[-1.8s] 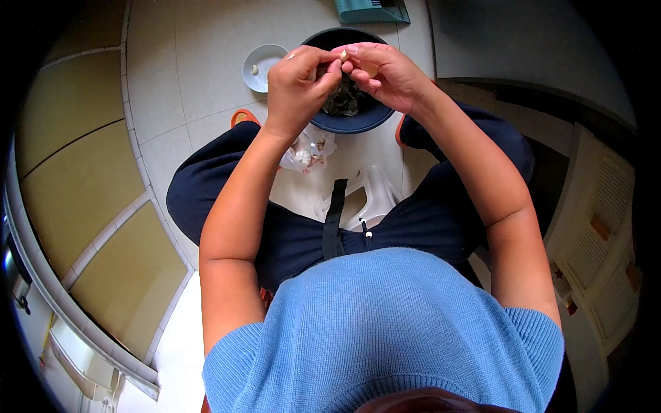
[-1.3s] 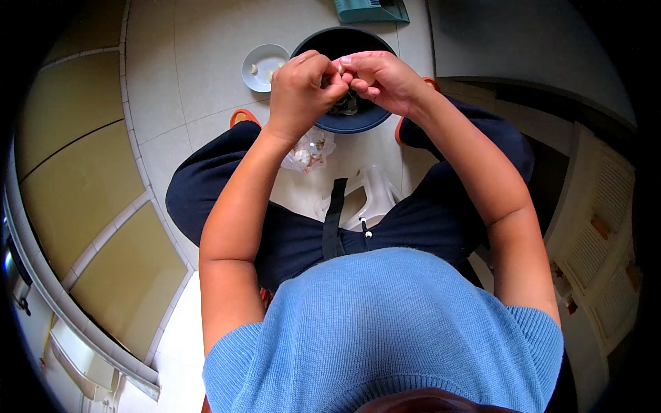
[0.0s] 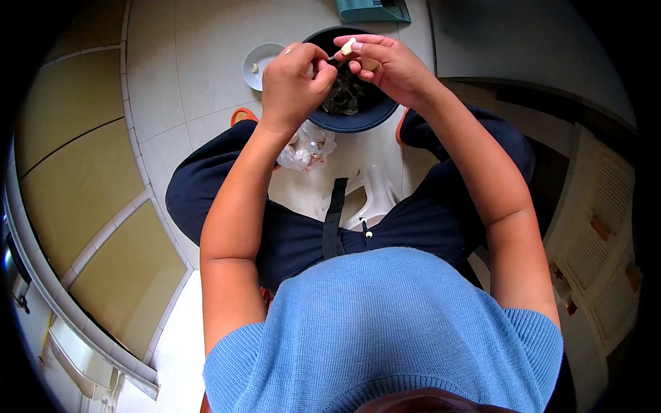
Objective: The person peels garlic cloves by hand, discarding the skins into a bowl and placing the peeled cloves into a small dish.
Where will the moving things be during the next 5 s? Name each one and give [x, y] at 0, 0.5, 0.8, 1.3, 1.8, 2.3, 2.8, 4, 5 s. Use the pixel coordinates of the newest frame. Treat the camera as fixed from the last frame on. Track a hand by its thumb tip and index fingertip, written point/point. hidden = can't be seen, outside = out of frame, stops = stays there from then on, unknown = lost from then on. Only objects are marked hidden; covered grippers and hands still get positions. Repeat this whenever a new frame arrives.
small garlic clove: [348, 46] [344, 48] [343, 52] [340, 60] [340, 59] [346, 49] [342, 53] [339, 56] [329, 48]
white garlic bulb: hidden hidden hidden hidden hidden [306, 67] [322, 83] stops
left hand: [328, 61]/[321, 59] [334, 59]/[330, 55] [334, 62]/[332, 58] [334, 66]/[329, 64] [332, 64]/[324, 61] [324, 59]/[320, 57] [338, 52]/[338, 48] [339, 58]/[341, 49] [328, 52]/[331, 41]
right hand: [354, 46]/[336, 42] [351, 47]/[333, 44] [349, 48]/[331, 47] [344, 57]/[329, 57] [346, 54]/[330, 58] [351, 47]/[334, 46] [349, 49]/[338, 54] [347, 63]/[351, 64] [357, 57]/[359, 58]

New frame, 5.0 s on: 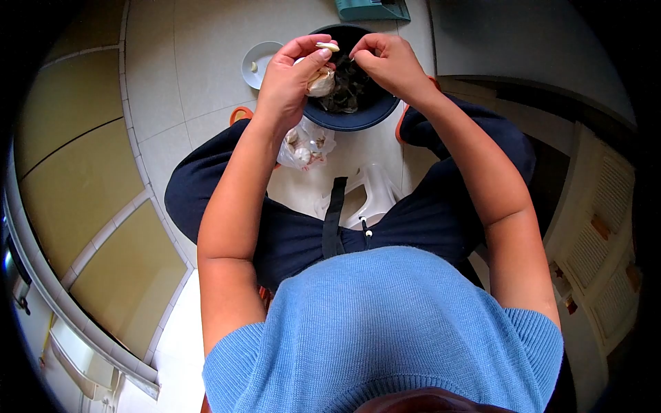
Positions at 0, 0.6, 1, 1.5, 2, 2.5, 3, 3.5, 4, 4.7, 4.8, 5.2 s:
small garlic clove: [327, 46] [332, 49] [335, 56] [341, 61] [334, 50] [336, 52] [336, 51] [333, 51] [340, 55] [332, 49] stops
white garlic bulb: [319, 81] [322, 82] [323, 87] [328, 90] [323, 83] [326, 85] [326, 86] [326, 85] [330, 88] [323, 82] stops
left hand: [326, 50]/[330, 39] [330, 49]/[335, 43] [333, 58]/[337, 50] [338, 61]/[342, 50] [330, 52]/[336, 42] [333, 54]/[340, 42] [334, 53]/[341, 41] [331, 51]/[337, 41] [341, 56]/[347, 44] [331, 53]/[335, 38] [327, 51]/[331, 36] [326, 50]/[330, 35]
right hand: [356, 55]/[358, 56] [349, 52]/[348, 47] [347, 64]/[352, 58] [349, 61]/[353, 57] [349, 56]/[350, 50] [347, 62]/[356, 56] [348, 60]/[354, 54] [347, 62]/[352, 56] [350, 66]/[361, 60] [360, 51]/[367, 49] [358, 56]/[367, 52] [354, 56]/[356, 50]

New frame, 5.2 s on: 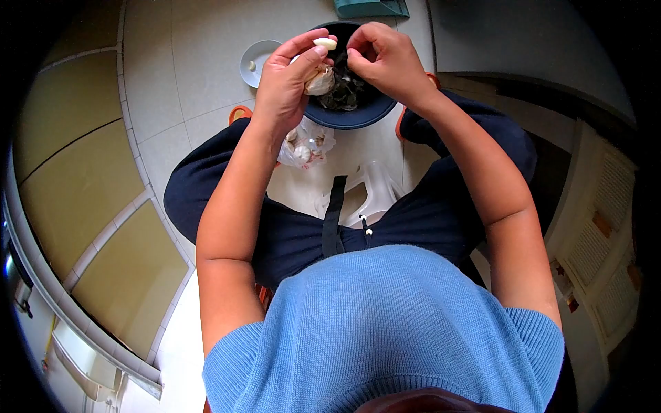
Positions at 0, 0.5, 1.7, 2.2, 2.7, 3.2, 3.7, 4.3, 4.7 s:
small garlic clove: [325, 43] [332, 47] [337, 51] [338, 55] [328, 46] [329, 44] [334, 46] [327, 49] [329, 52]
left hand: [323, 48]/[327, 33] [326, 50]/[333, 39] [338, 53]/[342, 40] [342, 59]/[346, 45] [330, 52]/[331, 36] [328, 52]/[328, 36] [327, 46]/[328, 37] [330, 50]/[328, 42] [328, 51]/[329, 43]
right hand: [351, 53]/[354, 48] [346, 50]/[345, 48] [348, 59]/[358, 54] [353, 50]/[360, 48] [362, 44]/[367, 44] [354, 53]/[353, 49] [342, 45]/[336, 35] [340, 53]/[333, 46] [338, 55]/[330, 50]

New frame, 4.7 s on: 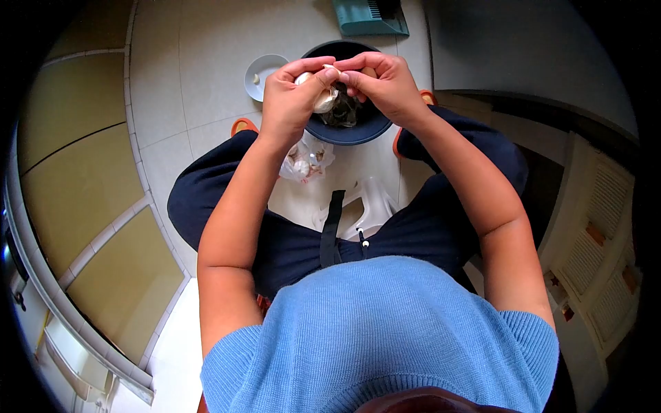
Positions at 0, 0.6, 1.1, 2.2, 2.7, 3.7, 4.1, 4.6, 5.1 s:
white garlic bulb: [321, 97] [320, 96] [323, 97] [324, 99] [314, 88] stops
left hand: [333, 70]/[334, 63] [330, 66]/[333, 55] [336, 76]/[334, 66] [333, 76]/[335, 70] [321, 64]/[321, 62] [330, 75]/[323, 75] [332, 80]/[324, 80] [330, 78]/[321, 77] [336, 78]/[329, 72]

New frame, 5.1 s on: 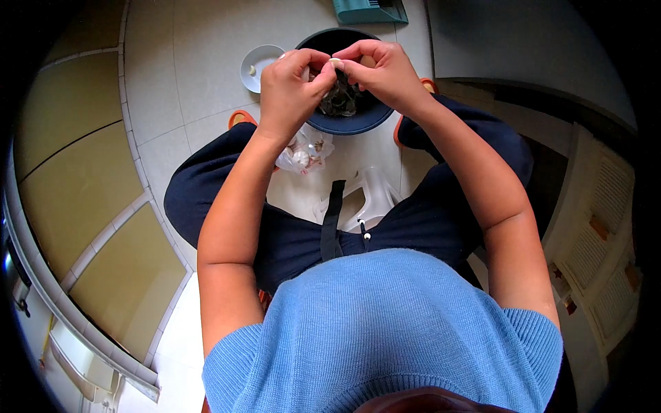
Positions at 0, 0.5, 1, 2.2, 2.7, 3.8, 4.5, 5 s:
white garlic bulb: [311, 76] [306, 77] [313, 84] [311, 87] [316, 90] stops
left hand: [332, 65]/[325, 59] [328, 70]/[323, 68] [327, 64]/[324, 60] [318, 59]/[317, 64] [325, 70]/[324, 69] [325, 63]/[326, 62] stops

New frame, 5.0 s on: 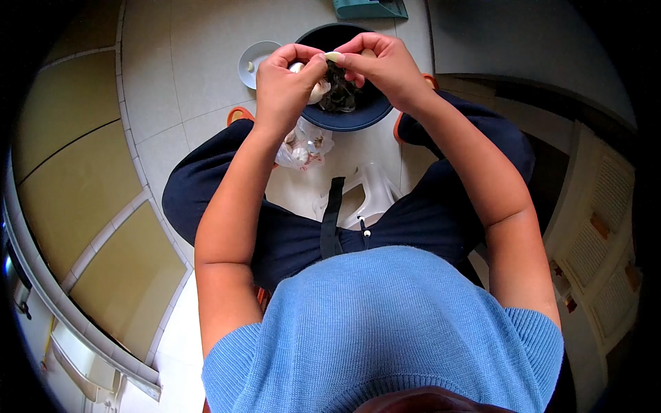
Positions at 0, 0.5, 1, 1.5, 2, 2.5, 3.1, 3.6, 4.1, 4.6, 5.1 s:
small garlic clove: [334, 57] [329, 60] [330, 59] [335, 60] [335, 50] [345, 41] [337, 54] [334, 62] [335, 57] stops
peeled garlic clove: [368, 55] [366, 55] [367, 55] [358, 75] [359, 69] [366, 60] [364, 68] stops
right hand: [337, 59]/[336, 57] [336, 60]/[332, 58] [338, 58]/[334, 56] [336, 58]/[324, 56] [339, 49]/[327, 52] [351, 40]/[335, 36] [344, 50]/[336, 49] [340, 57]/[334, 58] [342, 53]/[334, 53] stops

